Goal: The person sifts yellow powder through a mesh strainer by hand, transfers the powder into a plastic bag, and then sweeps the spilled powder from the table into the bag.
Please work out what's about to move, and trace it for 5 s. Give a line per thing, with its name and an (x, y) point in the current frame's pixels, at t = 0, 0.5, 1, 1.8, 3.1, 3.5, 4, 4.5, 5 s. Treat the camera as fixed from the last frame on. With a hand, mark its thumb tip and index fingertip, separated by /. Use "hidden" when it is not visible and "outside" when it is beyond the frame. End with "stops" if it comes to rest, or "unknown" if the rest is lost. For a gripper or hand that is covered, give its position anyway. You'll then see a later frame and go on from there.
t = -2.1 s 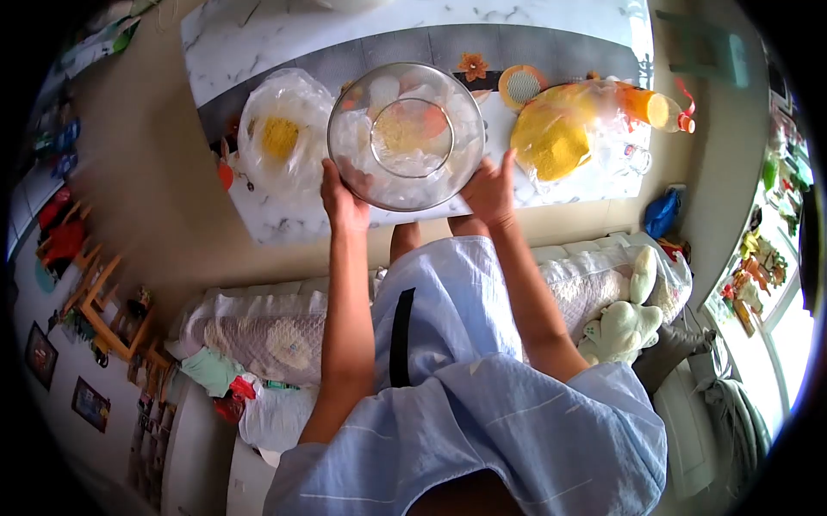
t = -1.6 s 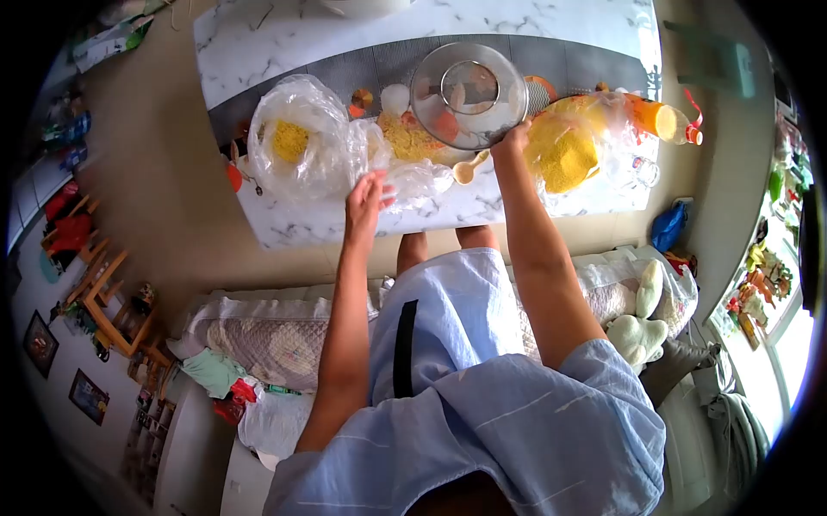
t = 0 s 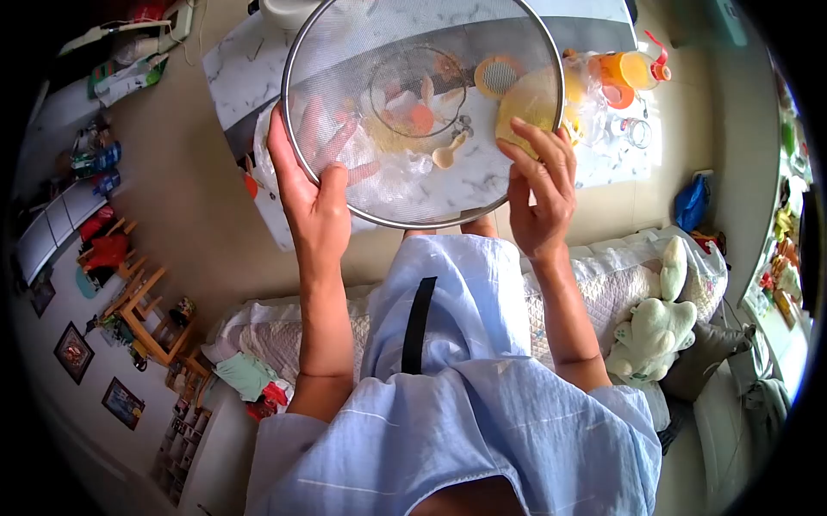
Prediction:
round metal mesh strainer: (421, 98) (486, 152) hidden hidden (651, 440) (637, 382) (629, 399) stops
left hand: (335, 167)/(292, 102) (322, 232)/(223, 156) unknown
right hand: (517, 167)/(505, 144) (521, 175)/(522, 122) unknown

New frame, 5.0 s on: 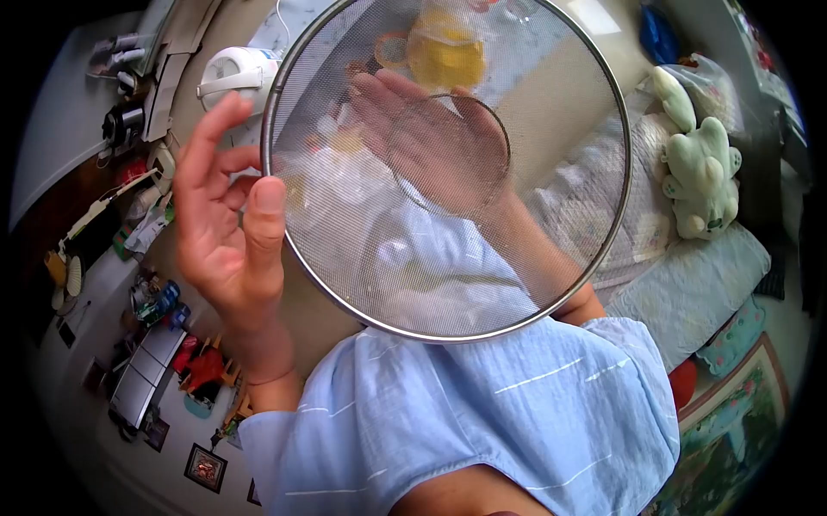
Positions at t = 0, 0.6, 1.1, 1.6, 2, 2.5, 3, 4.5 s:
round metal mesh strainer: (447, 157) (355, 115) (333, 60) (353, 15) (349, 26) stops
red-printed plastic bag full of yellow powder: (446, 49) (446, 49) (446, 49) (446, 49) (442, 56) (426, 47) (423, 32) (435, 47)
left hand: (278, 175)/(222, 106) (314, 168)/(308, 143) (335, 96)/(326, 94) (348, 34)/(342, 42) (455, 96)/(457, 104) (402, 92)/(407, 93) (414, 68)/(426, 74) (389, 66)/(371, 45)
right hand: (462, 87)/(383, 75) (443, 93)/(420, 97) (491, 127)/(481, 127) (483, 90)/(486, 85) (455, 33)/(445, 21) (434, 8)/(430, 3) outside (484, 1)/outside

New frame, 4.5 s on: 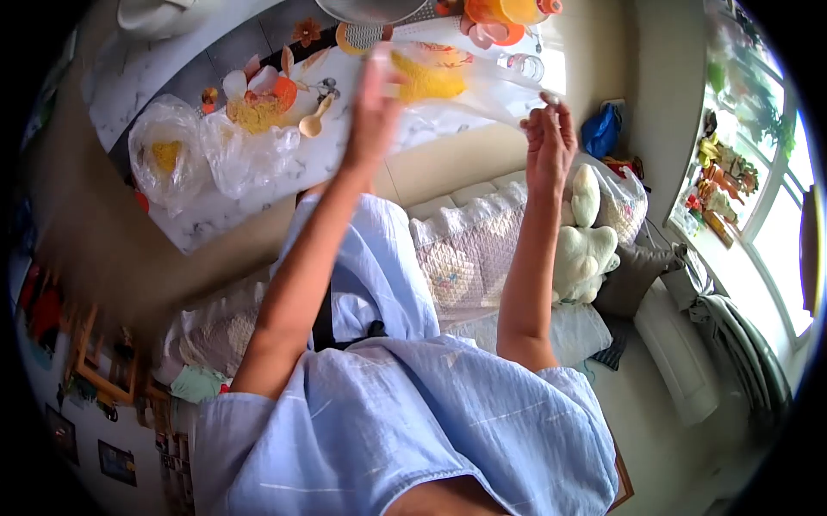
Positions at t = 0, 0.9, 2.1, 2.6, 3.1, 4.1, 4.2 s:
red-printed plastic bag full of yellow powder: (437, 80) (412, 79) (352, 127) (386, 169) (404, 136) (442, 54) (442, 54)
crumpled clear plastic bag: (251, 151) (251, 151) (251, 151) (251, 151) (251, 151) (237, 150) (235, 159)
left hand: (399, 101)/(392, 53) (473, 147)/(471, 117) (414, 187)/(416, 150) (419, 264)/(403, 246) (454, 217)/(450, 209) (253, 159)/(222, 160) (250, 162)/(229, 146)
right hand: (550, 107)/(544, 95) (443, 139)/(449, 116) (391, 366)/(404, 327) (493, 197)/(473, 178) (422, 174)/(406, 184) (398, 135)/(387, 133) (306, 177)/(311, 162)

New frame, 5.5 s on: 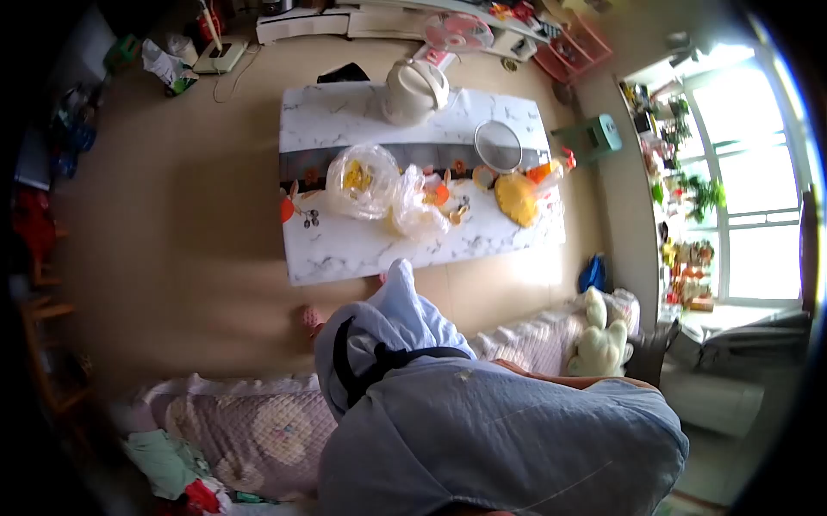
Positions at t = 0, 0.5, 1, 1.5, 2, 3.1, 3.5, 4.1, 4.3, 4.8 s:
crumpled clear plastic bag: (417, 206) (417, 206) (417, 206) (417, 206) (417, 206) (409, 194) (466, 165) (499, 159) stops
small wooden scoop: (457, 215) (457, 215) (457, 215) (457, 215) (457, 215) (457, 215) (457, 215) (457, 215) (456, 208) (495, 201)
left hand: (322, 377)/(326, 387) (251, 436)/(255, 443) (244, 456)/(243, 462) (268, 444)/(266, 451) (299, 418)/(290, 425) (353, 203)/(327, 203) (317, 191)/(312, 192) (334, 248)/(323, 239) stops
right hand: (496, 385)/(491, 385) (413, 450)/(409, 445) (387, 456)/(383, 447) (359, 419)/(354, 407) (398, 438)/(386, 425) (429, 204)/(426, 203) (500, 159)/(495, 156) (457, 222)/(469, 224) (455, 213)/(458, 214) (493, 206)/(494, 207)

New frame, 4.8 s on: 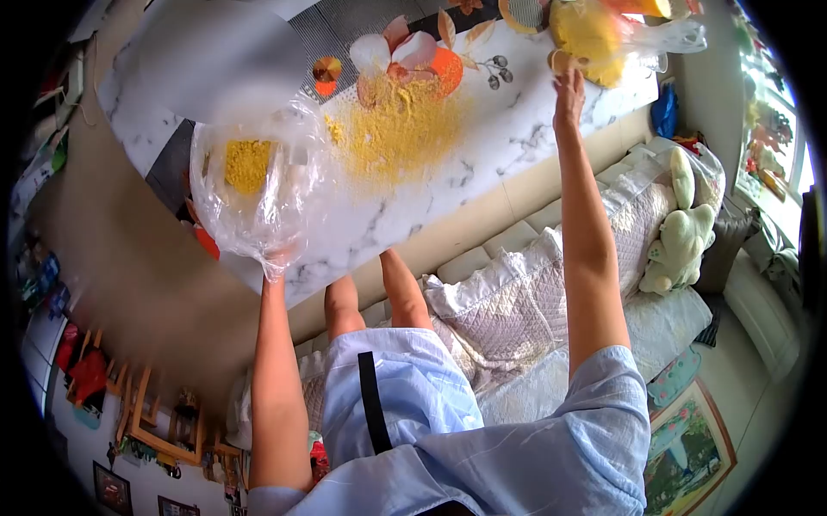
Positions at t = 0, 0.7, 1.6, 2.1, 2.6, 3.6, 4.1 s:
left hand: (294, 231)/(274, 223) (293, 240)/(272, 233) (297, 243)/(276, 237) (296, 240)/(274, 233) (301, 235)/(279, 226) (300, 240)/(276, 233) (295, 251)/(271, 244)
right hand: (559, 72)/(559, 69) (460, 62)/(489, 38) (355, 72)/(348, 33) (460, 139)/(496, 118) (387, 101)/(416, 61) (425, 201)/(456, 154) (360, 152)/(396, 109)

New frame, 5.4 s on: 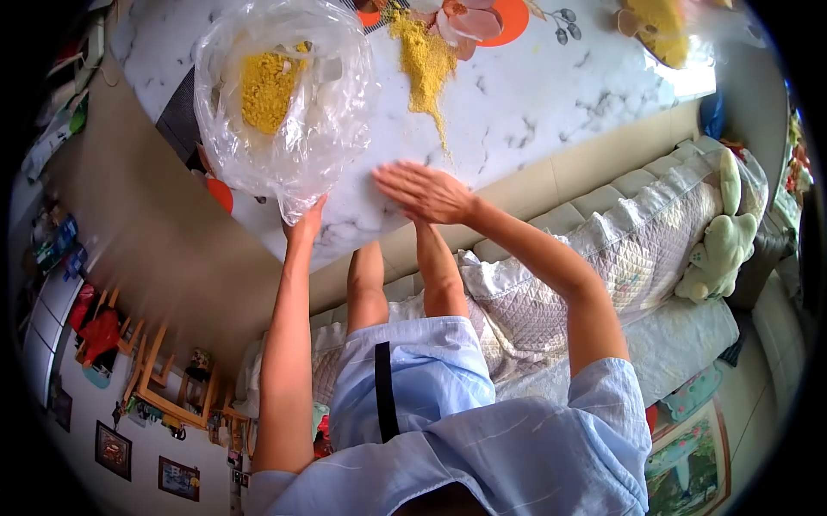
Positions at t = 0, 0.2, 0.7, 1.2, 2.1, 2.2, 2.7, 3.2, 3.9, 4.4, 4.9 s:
left hand: (324, 190)/(301, 185) (328, 194)/(309, 183) outside (421, 29)/(429, 17) (219, 81)/(249, 66) (229, 81)/(233, 70) (422, 169)/(436, 139) (388, 72)/(383, 49) (279, 103)/(328, 35) (247, 103)/(257, 65) (378, 153)/(373, 124)
right hand: (407, 203)/(384, 176) (411, 159)/(382, 125) (502, 12)/outside (466, 46)/(448, 24) (253, 56)/(257, 55) (257, 63)/(264, 36) (410, 2)/outside (485, 70)/(465, 41) (520, 97)/(403, 31) outside (396, 143)/(386, 105)

